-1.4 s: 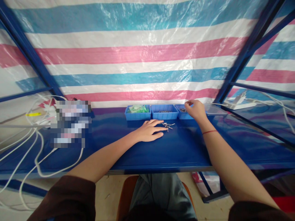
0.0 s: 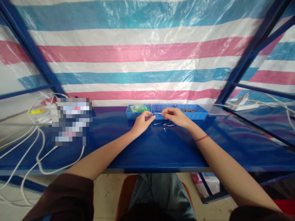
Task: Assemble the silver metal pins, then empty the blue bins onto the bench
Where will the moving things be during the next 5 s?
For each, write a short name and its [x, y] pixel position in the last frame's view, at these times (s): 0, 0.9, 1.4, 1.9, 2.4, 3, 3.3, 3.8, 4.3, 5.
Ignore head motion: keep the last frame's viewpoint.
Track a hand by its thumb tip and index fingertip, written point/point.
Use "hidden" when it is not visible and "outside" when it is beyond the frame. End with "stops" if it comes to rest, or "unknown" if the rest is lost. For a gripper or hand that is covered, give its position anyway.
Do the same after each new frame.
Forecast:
silver metal pin: [158, 113] [157, 115] [158, 113] [188, 103] hidden hidden hidden hidden hidden hidden
silver metal pin: [157, 124] [157, 124] [157, 124] [156, 124] [157, 117] [155, 116] [155, 115] [155, 114] hidden hidden
left hand: [155, 117]/[152, 116] [155, 115]/[155, 115] [156, 117]/[157, 115] [155, 124]/[155, 125] [155, 117]/[156, 119] [154, 115]/[154, 115] [153, 114]/[154, 114] [154, 117]/[155, 116] [163, 129]/[167, 128] [158, 125]/[157, 126]
right hand: [162, 115]/[162, 117] [157, 118]/[157, 118] [160, 112]/[160, 113] [188, 104]/[187, 101] [156, 119]/[154, 119] [154, 117]/[153, 120] [154, 117]/[153, 117] [159, 112]/[156, 113] [191, 105]/[192, 99] [168, 111]/[165, 110]

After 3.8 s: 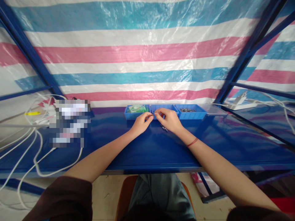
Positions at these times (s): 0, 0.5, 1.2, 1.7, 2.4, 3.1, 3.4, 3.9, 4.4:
silver metal pin: hidden hidden [158, 126] [156, 118] [155, 115] [172, 103] hidden hidden hidden
silver metal pin: hidden hidden hidden [158, 130] [158, 130] [158, 130] [159, 130] [155, 121] [155, 116]
left hand: [153, 117]/[153, 116] [161, 129]/[166, 128] [157, 125]/[156, 127] [156, 118]/[154, 118] [154, 115]/[153, 116] [157, 126]/[158, 122] [158, 130]/[158, 130] [155, 120]/[156, 122] [155, 117]/[155, 116]
right hand: [157, 113]/[155, 113] [189, 105]/[190, 99] [166, 111]/[164, 110] [156, 120]/[156, 122] [155, 119]/[155, 119] [175, 104]/[175, 105] [191, 105]/[190, 105] [157, 123]/[157, 123] [156, 120]/[155, 121]

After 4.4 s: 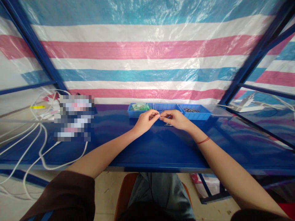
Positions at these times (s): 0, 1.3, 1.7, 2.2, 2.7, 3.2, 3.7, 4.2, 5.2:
silver metal pin: [160, 115] [184, 100] hidden hidden hidden hidden hidden hidden hidden
silver metal pin: hidden hidden hidden [166, 124] [160, 117] [160, 114] [185, 101] hidden hidden
silver metal pin: hidden hidden hidden hidden hidden hidden hidden [164, 123] [160, 116]
left hand: [159, 116]/[159, 115] [162, 123]/[164, 123] [165, 131]/[168, 127] [165, 130]/[167, 127] [160, 120]/[161, 121] [160, 116]/[160, 116] [163, 126]/[165, 125] [162, 127]/[165, 127] [159, 116]/[159, 115]
right hand: [160, 119]/[159, 120] [187, 101]/[184, 102] [181, 112]/[179, 114] [169, 124]/[166, 125] [161, 118]/[161, 118] [161, 115]/[160, 115] [187, 102]/[186, 105] [170, 120]/[168, 121] [160, 118]/[159, 119]

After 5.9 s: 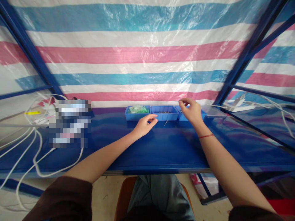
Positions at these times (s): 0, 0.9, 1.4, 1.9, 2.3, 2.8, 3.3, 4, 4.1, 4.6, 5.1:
blue plastic bin: [138, 114] [138, 114] [138, 114] [138, 114] [138, 114] [138, 114] [138, 114] [139, 115] [138, 117] [138, 127] [165, 123]
bunch of green plastic packets: [138, 110] [138, 110] [138, 110] [138, 110] [138, 110] [138, 110] [138, 110] [141, 111] [140, 114] [139, 125] [154, 123]
silver metal pin: [166, 123] [160, 121] [155, 119] [156, 114] [169, 105] hidden hidden hidden hidden hidden hidden
left hand: [157, 120]/[157, 117] [158, 126]/[159, 123] [158, 123]/[158, 123] [156, 118]/[156, 117] [156, 120]/[156, 118] [158, 131]/[160, 131] [158, 131]/[158, 133] [139, 117]/[140, 116] [138, 121]/[138, 120] [138, 135]/[140, 120] [157, 126]/[155, 112]
right hand: [179, 103]/[178, 104] [163, 121]/[162, 123] [154, 119]/[155, 119] [157, 116]/[157, 116] [174, 106]/[173, 107] [178, 106]/[179, 109] [156, 124]/[158, 130] [156, 127]/[156, 129] [153, 128]/[154, 124] [146, 138]/[147, 115] [166, 120]/[161, 105]

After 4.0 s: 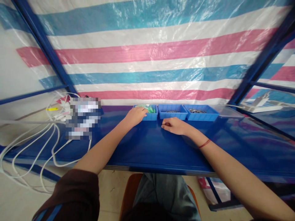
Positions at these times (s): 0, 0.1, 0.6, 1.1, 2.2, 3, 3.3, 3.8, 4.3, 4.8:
blue plastic bin: [146, 113] [145, 115] [145, 126] [172, 122] [139, 97] [143, 110] stops
blue plastic bin: [172, 112] [172, 112] [172, 112] [172, 112] [172, 112] [172, 112] [168, 109] [170, 101] [185, 109] [221, 127]
bunch of green plastic packets: [148, 109] [147, 112] [145, 123] [161, 122] [171, 132] [163, 128] [165, 131] [165, 131] [165, 131] [170, 130]
bunch of small metal pins: [172, 111] [172, 111] [172, 111] [172, 111] [172, 111] [172, 111] [175, 111] [179, 110] [185, 109] [208, 132]
left hand: [146, 116]/[146, 114] [145, 119]/[145, 118] [144, 133]/[147, 118] [164, 125]/[162, 111] [138, 109]/[142, 101] [163, 140]/[162, 115] [164, 133]/[164, 114] [166, 121]/[156, 102] [179, 125]/[166, 96] [172, 131]/[175, 122]
right hand: [162, 126]/[163, 128] [160, 127]/[161, 123] [152, 137]/[154, 113] [174, 119]/[169, 103] [188, 132]/[186, 111] [161, 134]/[160, 119] [172, 115]/[169, 111] [177, 108]/[175, 107] [196, 120]/[211, 96] [228, 134]/[236, 110]

